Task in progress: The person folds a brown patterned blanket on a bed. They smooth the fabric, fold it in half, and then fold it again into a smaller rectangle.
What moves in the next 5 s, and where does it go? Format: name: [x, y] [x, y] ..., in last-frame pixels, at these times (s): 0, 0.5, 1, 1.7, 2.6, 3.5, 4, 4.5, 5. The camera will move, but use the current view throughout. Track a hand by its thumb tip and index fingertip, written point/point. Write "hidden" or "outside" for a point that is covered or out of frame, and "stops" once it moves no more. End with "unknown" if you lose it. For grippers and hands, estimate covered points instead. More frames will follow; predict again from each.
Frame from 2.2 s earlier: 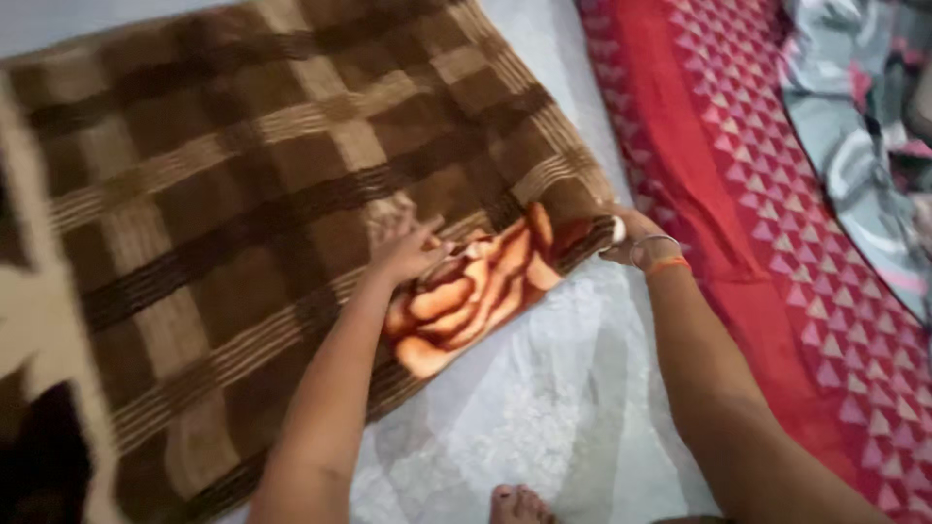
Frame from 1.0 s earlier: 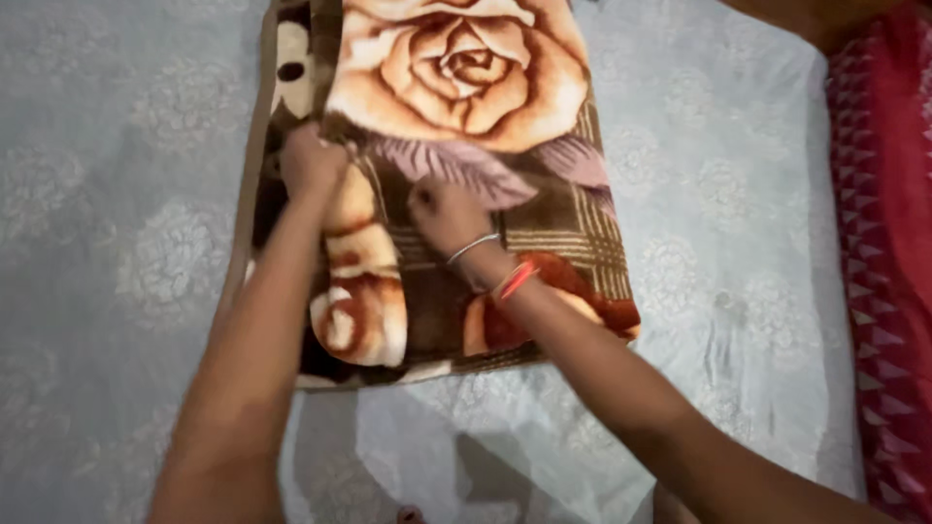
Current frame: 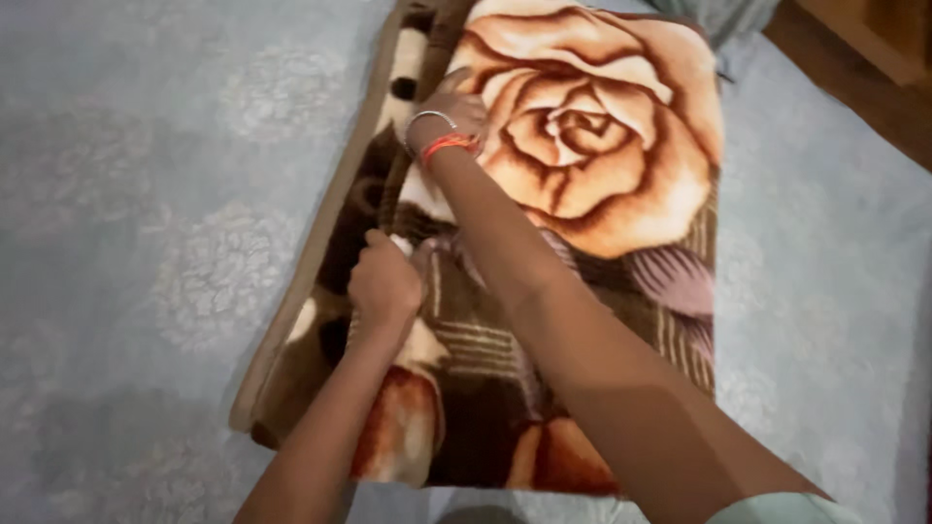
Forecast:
brown rose-patterned blanket: [502, 255] [477, 271] [484, 275] [402, 258] [357, 213] [324, 232] outside outside outside
left hand: [427, 244]/[380, 251] [329, 265]/[298, 257] [345, 245]/[297, 232] [400, 308]/[370, 259] [158, 237]/[115, 235] [358, 343]/[355, 321] outside outside outside
right hand: [435, 105]/[478, 66] [381, 122]/[423, 87] [427, 231]/[421, 189] [551, 216]/[601, 211] [558, 266]/[545, 266] [589, 172]/[561, 154] outside outside outside

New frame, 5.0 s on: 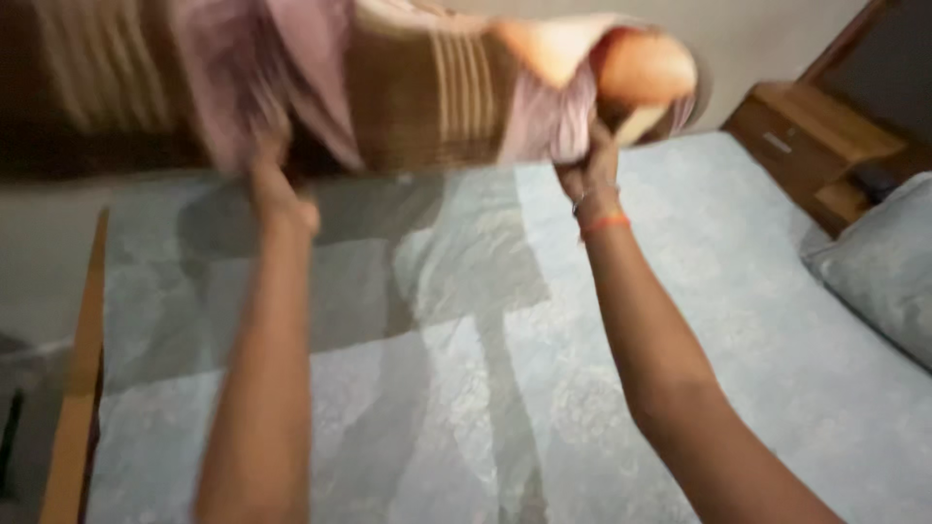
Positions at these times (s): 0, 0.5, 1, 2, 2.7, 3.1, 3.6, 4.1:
brown rose-patterned blanket: [349, 87] [339, 228] [325, 249] [325, 249] hidden hidden hidden hidden
left hand: [274, 135]/[269, 127] [233, 374]/[240, 353] [353, 318]/[331, 286] [507, 275]/[540, 238] outside outside outside outside
right hand: [587, 118]/[574, 106] [546, 285]/[525, 290] [426, 289]/[433, 256] [536, 277]/[551, 231] outside outside outside outside

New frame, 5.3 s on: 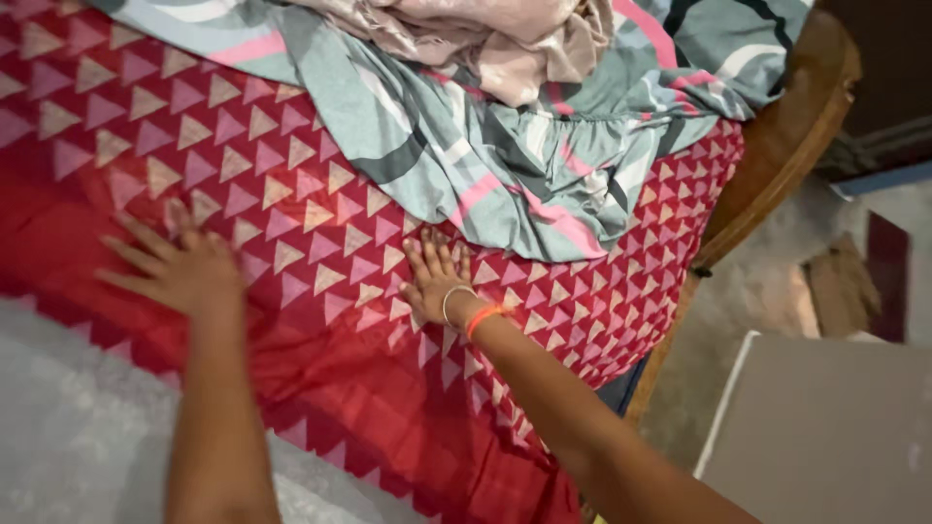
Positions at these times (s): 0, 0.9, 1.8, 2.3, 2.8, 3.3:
left hand: [238, 236]/[187, 196] [514, 425]/[461, 365] [701, 131]/[678, 108] [753, 43]/[741, 5] [729, 19]/outside outside
right hand: [407, 286]/[413, 236] [546, 412]/[511, 385] [770, 86]/[763, 47] outside outside outside

